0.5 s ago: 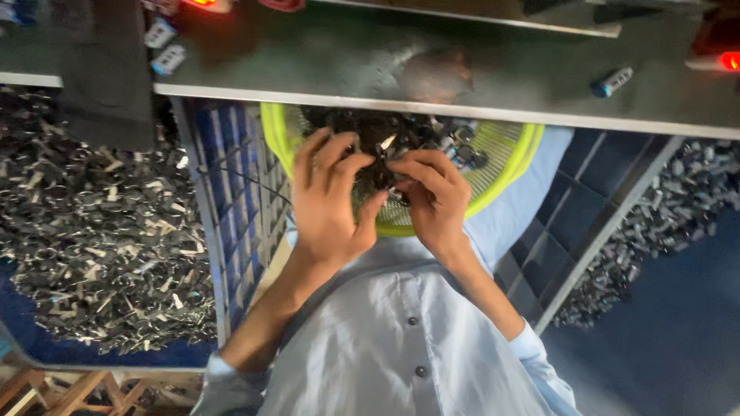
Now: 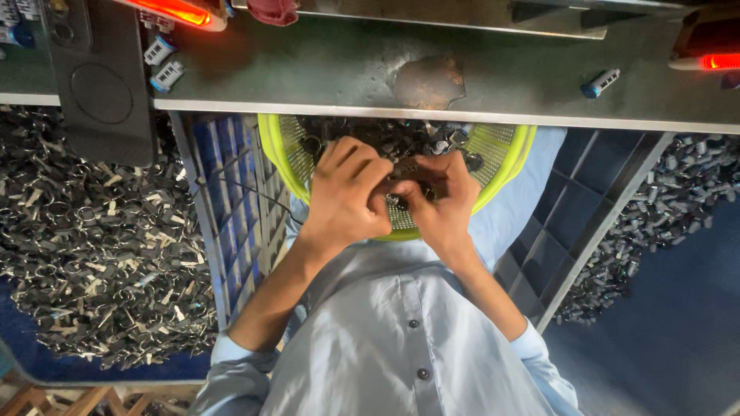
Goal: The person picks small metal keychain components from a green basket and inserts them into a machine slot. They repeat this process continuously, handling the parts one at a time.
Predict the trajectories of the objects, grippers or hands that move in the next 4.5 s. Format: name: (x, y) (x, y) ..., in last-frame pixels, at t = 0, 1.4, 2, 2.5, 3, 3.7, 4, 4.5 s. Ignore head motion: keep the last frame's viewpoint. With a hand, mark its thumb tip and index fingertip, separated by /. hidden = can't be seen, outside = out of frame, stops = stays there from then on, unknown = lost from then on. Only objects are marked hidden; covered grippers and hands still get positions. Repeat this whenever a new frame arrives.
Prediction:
bunch of black metal keychain clips: (395, 176) (355, 166) (359, 167) (350, 172) (340, 162) (383, 182) (379, 175) (382, 184)
small blue and white keychain component: hidden hidden (410, 175) (508, 64) hidden hidden hidden hidden
left hand: (380, 186)/(386, 173) (367, 175)/(368, 140) (360, 176)/(366, 148) (362, 172)/(359, 159) (362, 164)/(355, 149) (371, 172)/(382, 165) (374, 171)/(380, 160) (382, 179)/(383, 169)
right hand: (409, 175)/(425, 165) outside (396, 163)/(403, 155) (528, 75)/(573, 57) (515, 58)/(493, 40) (410, 196)/(415, 173) (406, 181)/(404, 165) (414, 163)/(432, 164)

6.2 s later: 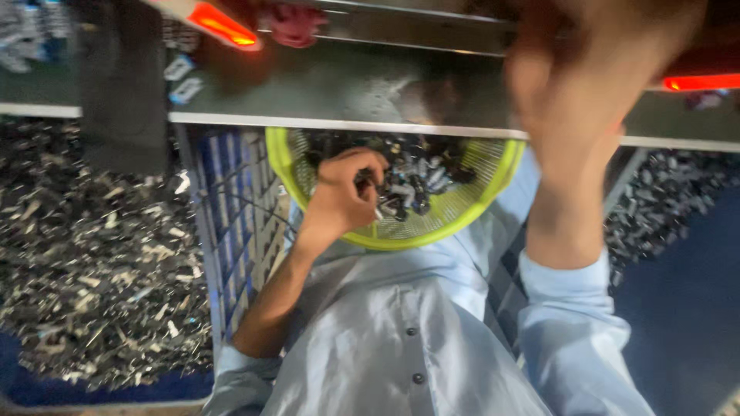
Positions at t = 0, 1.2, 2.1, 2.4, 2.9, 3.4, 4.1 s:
bunch of black metal keychain clips: (365, 181) (367, 175) (352, 174) (361, 177) (363, 171) (347, 164) (345, 172)
small blue and white keychain component: hidden hidden hidden (411, 178) (438, 167) hidden hidden
left hand: (367, 186)/(376, 178) (375, 183)/(373, 172) (372, 174)/(369, 164) (375, 178)/(376, 162) (371, 173)/(373, 164) (357, 167)/(363, 160) (357, 164)/(358, 164)

